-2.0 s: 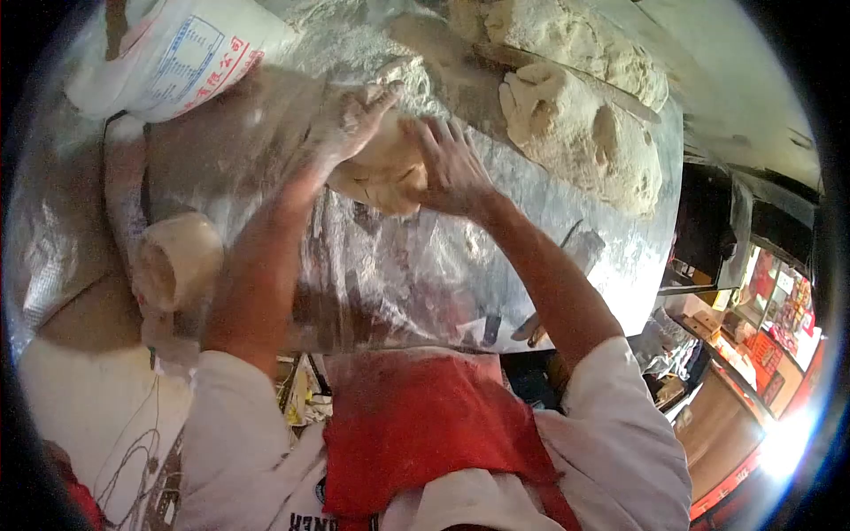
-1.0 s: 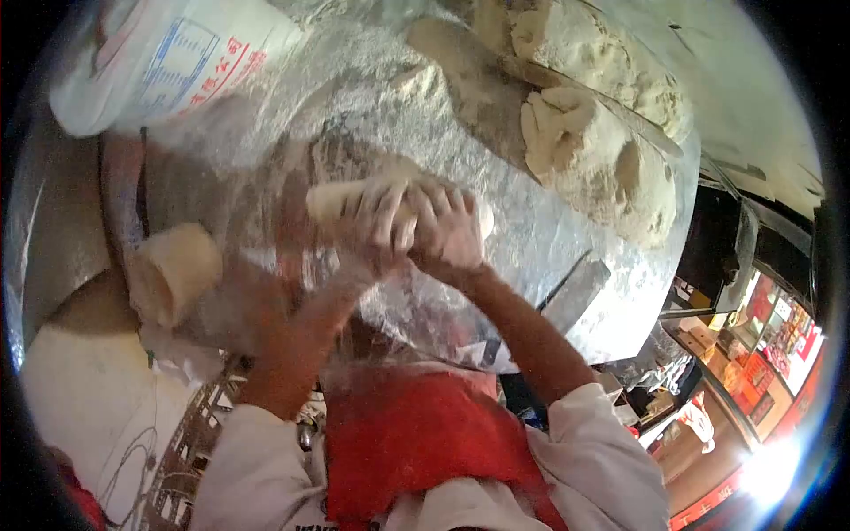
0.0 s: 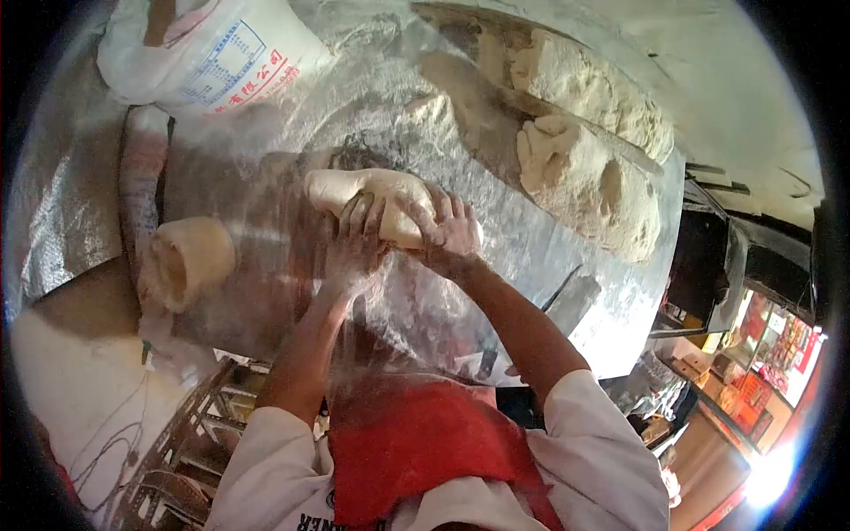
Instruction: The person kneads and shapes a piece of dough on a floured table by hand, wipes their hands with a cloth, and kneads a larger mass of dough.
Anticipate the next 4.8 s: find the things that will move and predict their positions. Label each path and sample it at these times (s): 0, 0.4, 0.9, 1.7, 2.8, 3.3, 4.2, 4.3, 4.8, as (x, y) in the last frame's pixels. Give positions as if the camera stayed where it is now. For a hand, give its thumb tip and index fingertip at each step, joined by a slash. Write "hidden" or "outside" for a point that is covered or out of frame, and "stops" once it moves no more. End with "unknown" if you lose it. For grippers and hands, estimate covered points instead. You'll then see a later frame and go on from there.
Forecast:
smooth piece of pale dough: (390, 208) (408, 249) (414, 187) (428, 168) (421, 131) (422, 146) (420, 118) (419, 108) (399, 152)
left hand: (394, 239)/(378, 199) (422, 218)/(396, 166) (416, 156)/(389, 113) (438, 147)/(427, 121) (428, 95)/(417, 68) (431, 130)/(426, 111) (433, 97)/(424, 74) (430, 75)/(418, 51) (394, 186)/(387, 143)
right hand: (398, 246)/(401, 194) (413, 265)/(436, 233) (394, 140)/(413, 110) (436, 164)/(444, 115) (432, 109)/(434, 72) (432, 137)/(435, 103) (430, 117)/(438, 78) (428, 90)/(438, 57) (407, 213)/(399, 175)

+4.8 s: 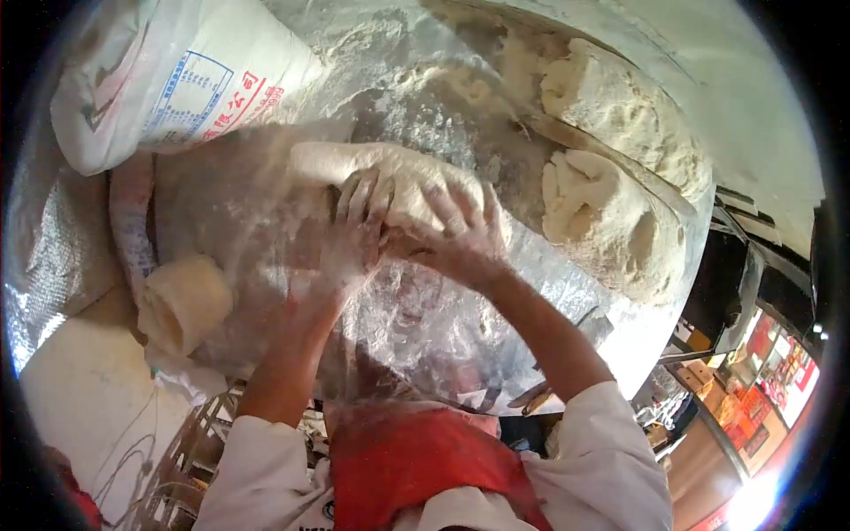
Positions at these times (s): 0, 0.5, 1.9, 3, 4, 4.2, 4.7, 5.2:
smooth piece of pale dough: (404, 190) (409, 236) (422, 210) (417, 261) (380, 281) (382, 265) (497, 301) (526, 280)
left hand: (398, 228)/(389, 181) (427, 174)/(403, 104) (438, 181)/(425, 142) (417, 226)/(414, 183) (367, 278)/(348, 235) (367, 257)/(352, 215) (497, 301)/(507, 268) (408, 373)/(415, 356)
right hand: (413, 258)/(404, 219) (418, 224)/(405, 218) (421, 204)/(435, 139) (420, 284)/(435, 220) (378, 317)/(383, 255) (375, 302)/(385, 237) (484, 335)/(537, 284) (543, 297)/(563, 268)

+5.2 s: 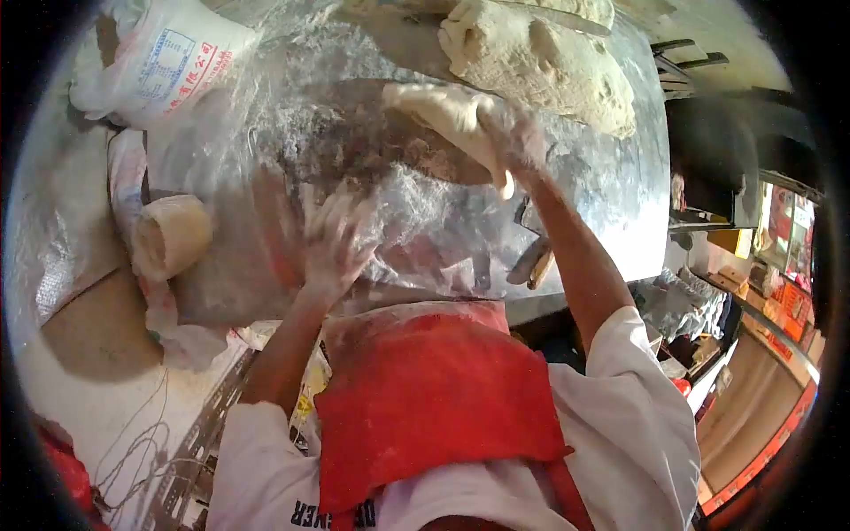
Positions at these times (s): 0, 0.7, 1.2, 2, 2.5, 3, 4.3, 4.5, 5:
smooth piece of pale dough: (460, 122) (451, 101) (447, 94) (453, 99) (398, 128) (374, 159) (357, 113) (366, 170) (349, 123)
left hand: (369, 239)/(363, 206) (372, 229)/(383, 211) (319, 221)/(317, 186) (381, 66)/(359, 34) (309, 128)/(287, 110) (379, 131)/(360, 102) (345, 85)/(323, 67) (359, 148)/(357, 126) (355, 84)/(340, 65)
right hand: (478, 127)/(494, 106) (461, 128)/(490, 86) (464, 131)/(484, 83) (461, 134)/(489, 87) (382, 150)/(416, 122) (337, 106)/(362, 77) (362, 103)/(364, 55) (375, 180)/(383, 133) (357, 104)/(354, 51)

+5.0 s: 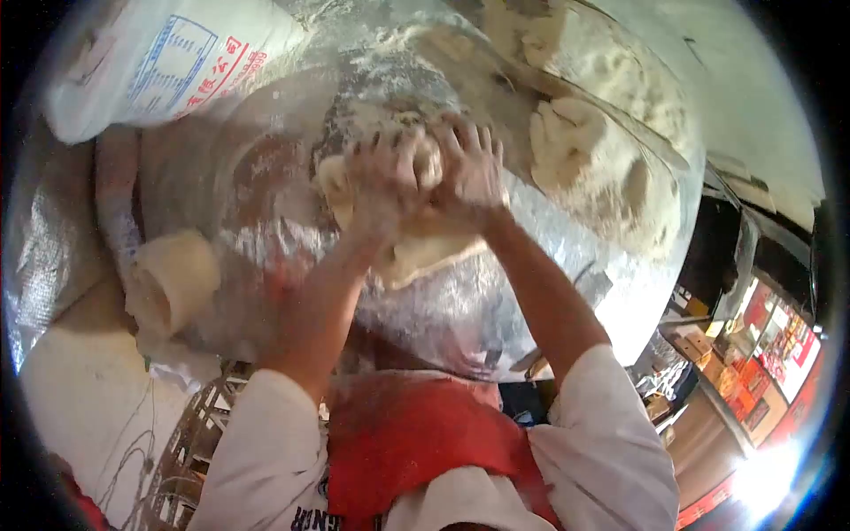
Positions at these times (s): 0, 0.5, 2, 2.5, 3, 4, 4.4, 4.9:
smooth piece of pale dough: (409, 212) (408, 238) (362, 255) (370, 212) (478, 176) (449, 211) (460, 266) (455, 214)
left hand: (425, 161)/(413, 128) (421, 236)/(412, 203) (340, 259)/(317, 219) (352, 193)/(353, 157) (460, 208)/(436, 176) (450, 152)/(438, 107) (465, 216)/(446, 188) (470, 160)/(464, 127)
right hand: (422, 186)/(436, 116) (413, 254)/(427, 208) (379, 292)/(361, 259) (366, 252)/(388, 190) (503, 217)/(509, 198) (443, 121)/(478, 89) (455, 306)/(465, 290) (459, 176)/(472, 114)

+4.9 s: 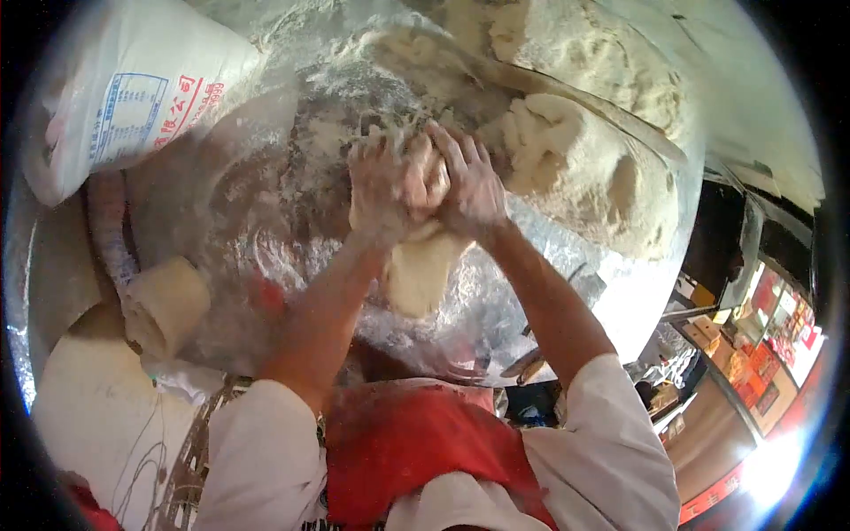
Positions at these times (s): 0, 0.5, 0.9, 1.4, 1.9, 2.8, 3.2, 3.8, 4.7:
smooth piece of pale dough: (422, 231) (418, 275) (408, 190) (407, 212) (403, 224) (358, 273) (361, 263) (387, 450) (397, 443)
left hand: (436, 172)/(426, 137) (424, 282)/(423, 259) (413, 123)/(395, 103) (418, 218)/(404, 183) (397, 203)/(408, 160) (338, 266)/(306, 228) (348, 287)/(319, 255) (302, 409)/(278, 361) (342, 394)/(343, 318)
right hand: (427, 189)/(433, 123) (421, 291)/(427, 250) (427, 142)/(428, 95) (407, 231)/(420, 181) (394, 256)/(413, 179) (396, 351)/(388, 318) (400, 269)/(409, 231) outside/(516, 467) (470, 509)/(485, 433)

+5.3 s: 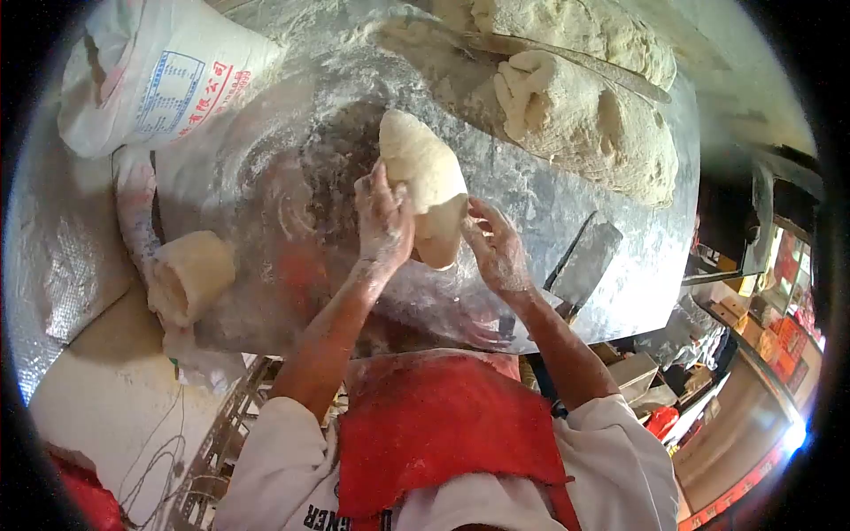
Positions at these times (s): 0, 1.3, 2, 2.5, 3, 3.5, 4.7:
smooth piece of pale dough: (425, 186) (404, 200) (395, 229) (367, 177) (294, 203) (299, 218) (298, 149)
left hand: (404, 195)/(383, 165) (421, 162)/(403, 119) (412, 253)/(396, 222) (364, 128)/(358, 113) (275, 203)/(259, 188) (289, 221)/(268, 199) (310, 153)/(294, 131)
right hand: (466, 222)/(471, 202) (400, 135)/(422, 110) (407, 260)/(401, 207) (368, 200)/(379, 128) (282, 208)/(263, 180) (318, 238)/(295, 199) (309, 159)/(298, 120)

